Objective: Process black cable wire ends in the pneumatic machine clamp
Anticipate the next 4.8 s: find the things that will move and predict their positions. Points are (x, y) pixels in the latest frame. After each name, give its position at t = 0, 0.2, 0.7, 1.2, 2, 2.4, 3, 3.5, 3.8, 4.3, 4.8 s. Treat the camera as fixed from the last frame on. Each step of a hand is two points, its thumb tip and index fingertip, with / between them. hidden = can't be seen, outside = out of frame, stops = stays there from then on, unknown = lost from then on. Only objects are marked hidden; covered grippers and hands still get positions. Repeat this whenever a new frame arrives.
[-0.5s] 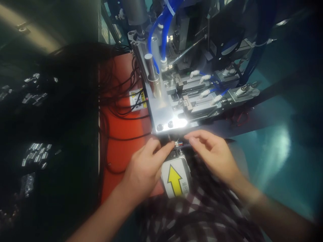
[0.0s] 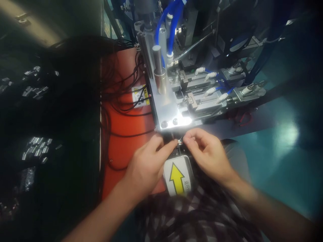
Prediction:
right hand: (186, 140)/(184, 143) (186, 139)/(184, 143) (183, 138)/(184, 144) (182, 139)/(184, 148) (186, 139)/(182, 136) (184, 144)/(180, 143) (188, 140)/(186, 143) stops

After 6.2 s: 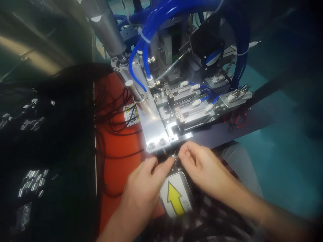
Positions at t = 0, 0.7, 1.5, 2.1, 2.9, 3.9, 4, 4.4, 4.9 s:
right hand: (182, 153)/(182, 163) (178, 150)/(183, 162) (179, 155)/(180, 163) (182, 147)/(180, 160) (179, 152)/(181, 161) (179, 148)/(182, 164) (179, 148)/(182, 162) (177, 151)/(185, 163) (178, 157)/(181, 163)

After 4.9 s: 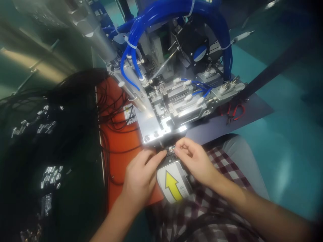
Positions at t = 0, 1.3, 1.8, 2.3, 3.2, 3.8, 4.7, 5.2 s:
black cable with stripped wire ends: (117, 184) (132, 178) (132, 179) (130, 180) (126, 164) (129, 162) (122, 167) (120, 171)
left hand: (155, 161)/(165, 153) (123, 175)/(134, 171) (120, 191)/(131, 167) (124, 190)/(133, 168) (118, 170)/(129, 154) (119, 170)/(134, 155) (122, 162)/(127, 153) (122, 167)/(125, 156)
right hand: (174, 149)/(177, 154) (172, 147)/(179, 155) (172, 148)/(180, 156) (210, 160)/(212, 162) (223, 191)/(224, 190) outside (110, 236)/(105, 241) (122, 232)/(119, 234)

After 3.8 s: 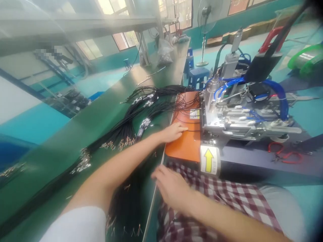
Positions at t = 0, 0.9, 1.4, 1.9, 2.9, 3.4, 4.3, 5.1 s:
black cable with stripped wire ends: (191, 130) (186, 131) (188, 130) (189, 127) (191, 122) stops
black cable with stripped wire ends: hidden hidden (171, 141) (190, 145) (185, 129) (188, 128) stops
left hand: (180, 134)/(189, 132) (185, 130)/(186, 129) (186, 131)/(187, 128) (185, 129)/(187, 129) (213, 148)/(213, 155) (219, 144)/(219, 148) (214, 140)/(216, 143) (214, 137)/(214, 141)
right hand: (159, 181)/(153, 179) (165, 157)/(160, 159) (170, 159)/(168, 160) (231, 191)/(231, 198) (222, 144)/(221, 147) (224, 141)/(224, 146) (222, 141)/(222, 141) (217, 133)/(216, 139)

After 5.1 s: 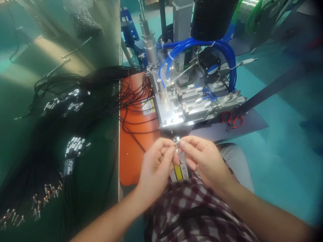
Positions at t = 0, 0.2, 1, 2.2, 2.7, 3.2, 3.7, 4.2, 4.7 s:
black cable with stripped wire ends: (139, 144) (139, 144) (140, 147) (136, 140) (137, 142) (137, 141) (136, 141) (140, 138) (142, 138)
left hand: (176, 146)/(176, 152) (175, 146)/(176, 153) (180, 152)/(182, 158) (176, 145)/(173, 151) (176, 145)/(174, 153) (175, 144)/(174, 153) (176, 148)/(176, 148) (167, 145)/(174, 142) (171, 143)/(177, 139)
right hand: (177, 141)/(179, 148) (176, 142)/(178, 149) (187, 152)/(188, 156) (175, 146)/(179, 148) (178, 148)/(179, 153) (179, 147)/(181, 152) (179, 142)/(182, 148) (180, 137)/(184, 144) (181, 135)/(186, 143)

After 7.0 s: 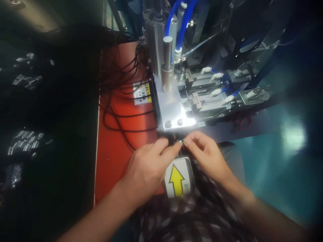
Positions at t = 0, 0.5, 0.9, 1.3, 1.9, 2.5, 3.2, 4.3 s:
black cable with stripped wire ends: (129, 143) (128, 142) (129, 142) (129, 142) (128, 141) (128, 141) (126, 139) (126, 137)
right hand: (184, 140)/(187, 147) (187, 137)/(190, 149) (187, 148)/(186, 153) (185, 142)/(188, 149) (186, 138)/(186, 143) stops

